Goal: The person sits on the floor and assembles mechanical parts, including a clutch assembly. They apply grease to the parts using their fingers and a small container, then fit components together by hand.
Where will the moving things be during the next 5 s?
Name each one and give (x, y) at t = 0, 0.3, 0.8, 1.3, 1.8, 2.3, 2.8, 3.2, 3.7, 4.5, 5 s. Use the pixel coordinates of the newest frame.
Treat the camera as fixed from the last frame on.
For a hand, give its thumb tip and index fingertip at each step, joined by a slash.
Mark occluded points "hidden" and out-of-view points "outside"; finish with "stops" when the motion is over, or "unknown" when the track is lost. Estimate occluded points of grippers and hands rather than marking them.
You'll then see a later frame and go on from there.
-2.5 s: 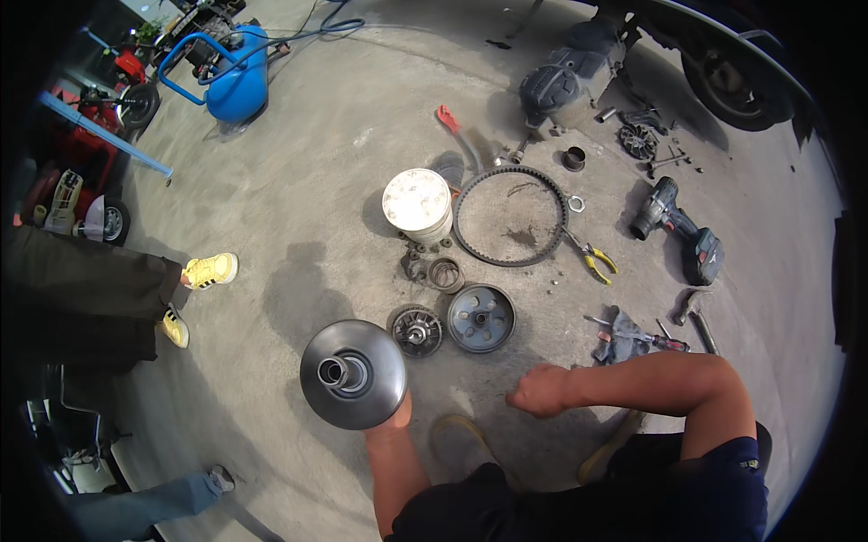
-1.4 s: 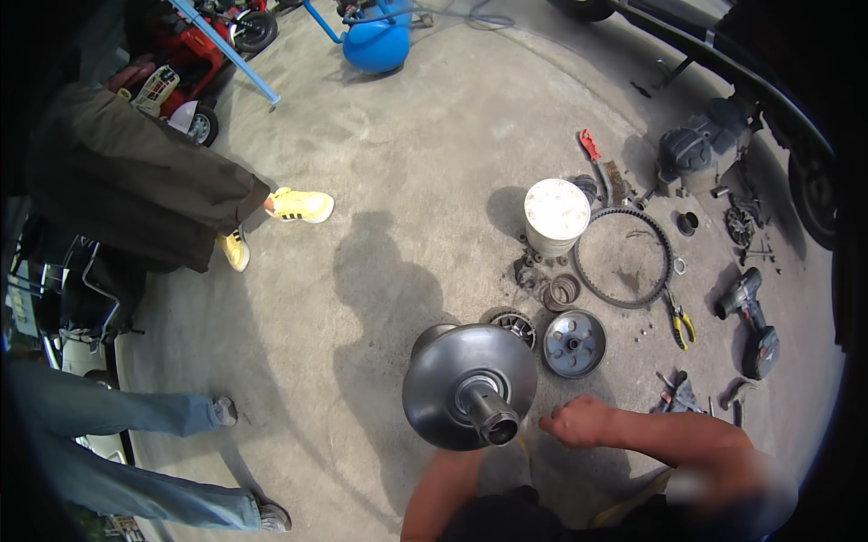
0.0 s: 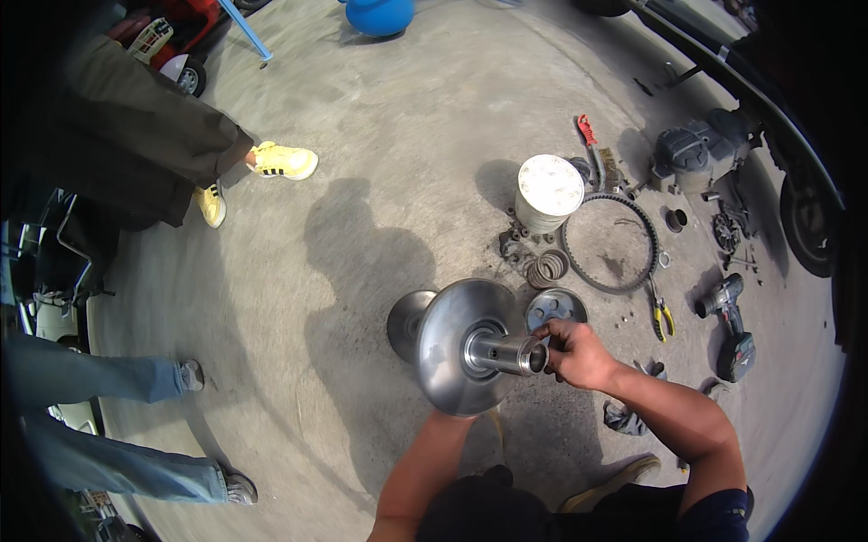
steel pulley half with long shaft: (475, 348) (476, 348) (408, 346) (343, 348) (338, 350) (340, 351) (343, 350) (341, 349) (338, 350) (324, 355) (366, 330)
steel pulley half with slotted hub: (408, 325) (408, 325) (408, 325) (408, 325) (408, 325) (408, 325) (408, 325) (428, 325) (424, 323) (422, 320) (439, 315)
left hand: (451, 346)/(481, 326) (446, 345)/(474, 325) (397, 345)/(416, 318) (370, 334)/(363, 315) (368, 333)/(359, 318) (328, 351)/(341, 324) (327, 352)/(341, 325) (328, 351)/(340, 325) (320, 353)/(336, 328) (306, 360)/(321, 332) (357, 335)/(369, 297)
right hand: (534, 356)/(532, 344) (529, 375)/(529, 357) (540, 370)/(536, 356) (572, 330)/(572, 313) (562, 346)/(572, 339) (545, 364)/(545, 349) (522, 376)/(526, 366) (455, 347)/(465, 345) (439, 348)/(446, 348) (461, 331)/(456, 323) (501, 322)/(489, 291)

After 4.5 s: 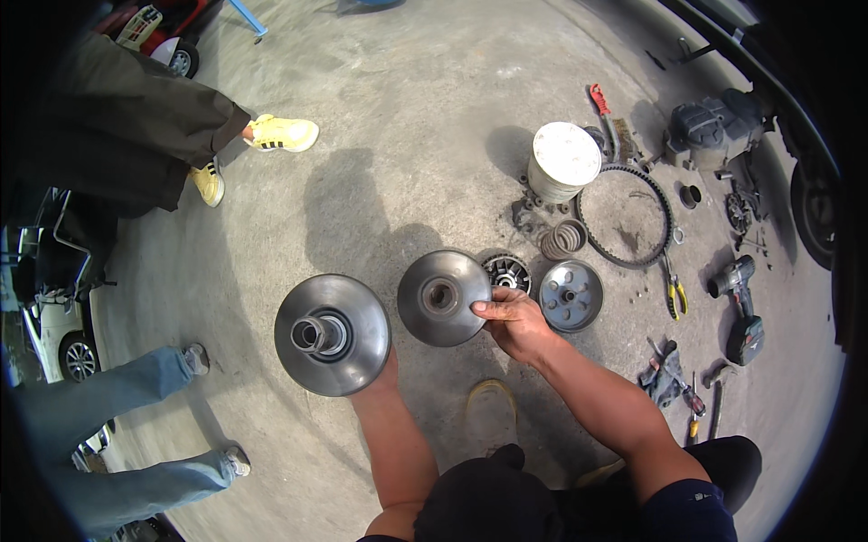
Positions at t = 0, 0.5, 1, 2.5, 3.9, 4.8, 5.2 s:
steel pulley half with long shaft: (331, 335) (376, 307) (378, 312) (415, 310) (453, 313) (473, 304) (468, 310)
steel pulley half with slotted hub: (443, 298) (480, 294) (475, 309) (500, 332) (475, 311) (469, 323) (457, 338)
left hand: (312, 340)/(327, 310) (366, 313)/(378, 271) (380, 308)/(388, 280) (391, 316)/(410, 268) (438, 329)/(442, 269) (419, 338)/(468, 261) (422, 355)/(475, 267)
right hand: (474, 304)/(468, 296) (519, 296)/(506, 263) (559, 321)/(484, 276) (563, 339)/(556, 260) (552, 330)/(548, 259) (530, 336)/(537, 269) (525, 349)/(532, 277)

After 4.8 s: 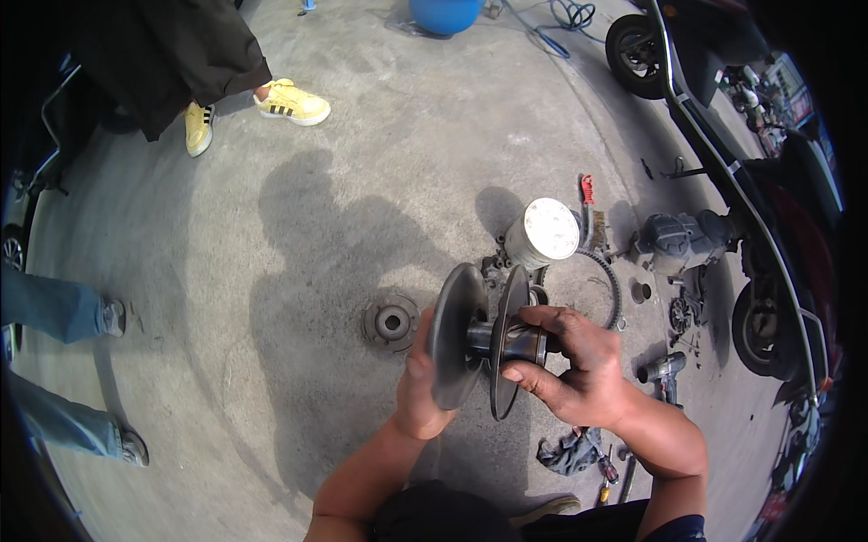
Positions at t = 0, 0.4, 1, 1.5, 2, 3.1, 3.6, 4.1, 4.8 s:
steel pulley half with long shaft: (457, 336) (457, 340) (459, 349) (467, 351) (467, 355) (401, 318) (486, 408) (495, 404) hidden
steel pulley half with slotted hub: (513, 343) (510, 351) (507, 364) (500, 364) (504, 368) (445, 348) (504, 425) (498, 432) (530, 417)
white plastic grease tub: (536, 243) (536, 243) (536, 243) (536, 243) (536, 243) (536, 243) (529, 243) (582, 230) (586, 457)
round white tub lid: (551, 229) (551, 229) (551, 229) (551, 229) (551, 229) (551, 229) (539, 224) (619, 234) (616, 473)
left hand: (405, 355)/(454, 296) (414, 371)/(464, 303) (427, 419)/(465, 307) (430, 405)/(475, 320) (451, 429)/(475, 320) (371, 342)/(427, 314) (483, 405)/(496, 406) (489, 400)/(488, 410) (567, 488)/(623, 423)
right hand: (506, 376)/(528, 318) (500, 387)/(528, 323) (492, 397)/(525, 339) (487, 396)/(517, 346) (484, 400)/(526, 347) (542, 262)/(571, 201) (527, 257)/(547, 197) (602, 221)/(623, 207) (626, 446)/(586, 440)

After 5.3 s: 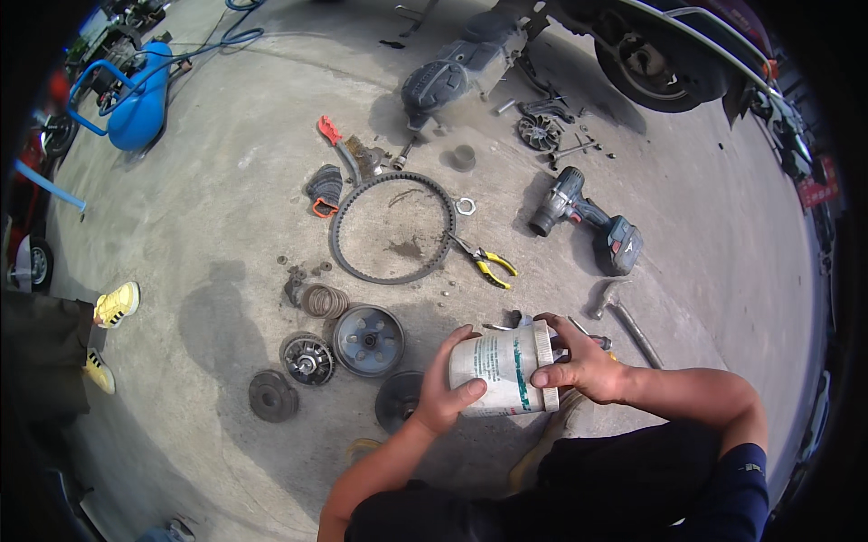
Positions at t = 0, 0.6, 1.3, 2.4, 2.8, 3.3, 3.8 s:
steel pulley half with slotted hub: (397, 402) (397, 402) (397, 402) (397, 402) (397, 402) (410, 404) (414, 424)
white plastic grease tub: (498, 371) (518, 368) (475, 359) (470, 345) stops
round white tub lid: (545, 366) (565, 363) (576, 293) (575, 282) stops
left hand: (482, 390)/(474, 334) (508, 422)/(475, 324) (404, 343)/(450, 329) (362, 405)/(359, 399) (380, 412)/(366, 400) (388, 405)/(372, 393) (369, 403)/(398, 405)
right hand: (534, 381)/(530, 330) (552, 350)/(538, 331) (586, 277)/(581, 276) (508, 378)/(507, 358) (454, 409)/(453, 389) (447, 405)/(444, 383) (450, 410)/(442, 394)

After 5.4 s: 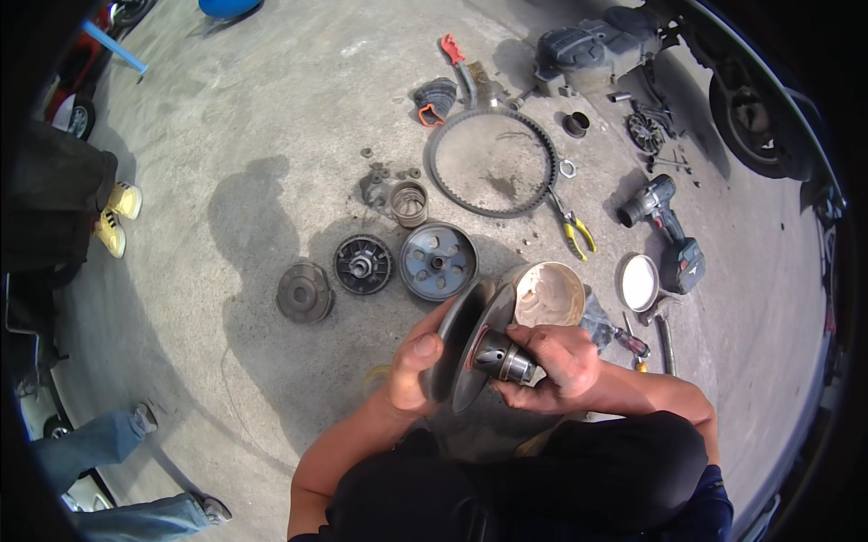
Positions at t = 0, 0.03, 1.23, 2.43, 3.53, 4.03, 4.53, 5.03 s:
steel pulley half with long shaft: (454, 339) (454, 339) (451, 343) (460, 335) (456, 341) (400, 332) (392, 325) (390, 326)
steel pulley half with slotted hub: (487, 351) (487, 351) (487, 347) (497, 350) (496, 358) (448, 344) (441, 334) (435, 333)
left hand: (426, 337)/(480, 296) (426, 337)/(480, 296) (432, 358)/(465, 291) (458, 402)/(461, 273) (456, 409)/(464, 284) (406, 397)/(418, 278) (398, 385)/(404, 288) (394, 381)/(397, 301)
right hand: (502, 380)/(516, 338) (501, 380)/(516, 338) (489, 382)/(510, 337) (496, 381)/(518, 339) (496, 389)/(518, 345) (559, 293)/(567, 278) (544, 247)/(544, 240) (548, 236)/(550, 228)

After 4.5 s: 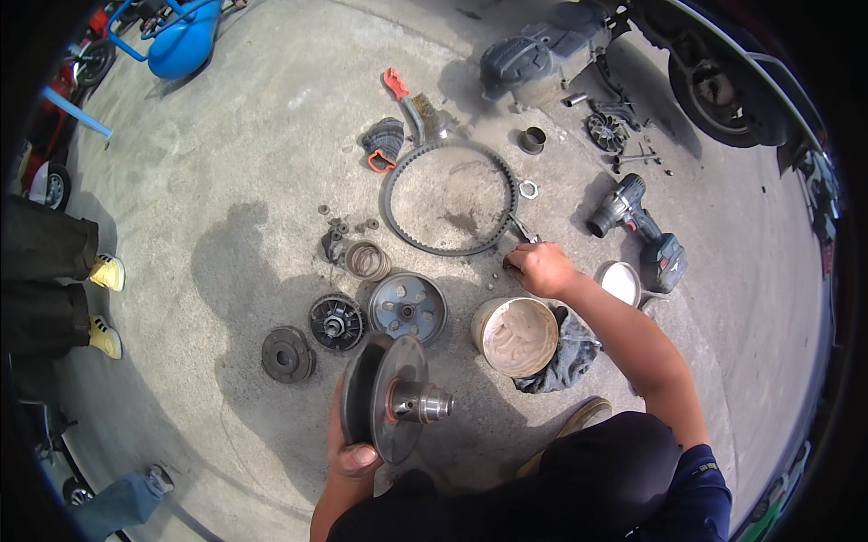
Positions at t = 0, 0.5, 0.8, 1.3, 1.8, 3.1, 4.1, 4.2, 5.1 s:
steel pulley half with long shaft: (361, 392) (362, 389) (360, 387) (282, 266) (220, 286) (324, 364) (356, 367) (353, 367) (367, 366)
steel pulley half with slotted hub: (403, 400) (402, 396) (400, 393) (259, 312) (217, 342) (370, 368) (396, 387) (393, 386) (402, 388)
small metal guide pin: (511, 268) (514, 266) (555, 278) (407, 344) (332, 413) hidden (429, 374) (426, 375) hidden
left hand: (371, 450)/(371, 350) (369, 443)/(368, 360) (361, 443)/(370, 343) (202, 397)/(216, 297) (183, 419)/(183, 326) (329, 439)/(353, 304) (350, 451)/(377, 302) (343, 449)/(378, 301) (360, 441)/(391, 305)
right hand: (516, 273)/(515, 266) (517, 263)/(518, 255) (570, 278)/(558, 268) (419, 350)/(416, 348) (336, 419)/(338, 411) (467, 357)/(461, 327) (438, 389)/(425, 369) (431, 391)/(418, 372) (433, 393)/(419, 373)

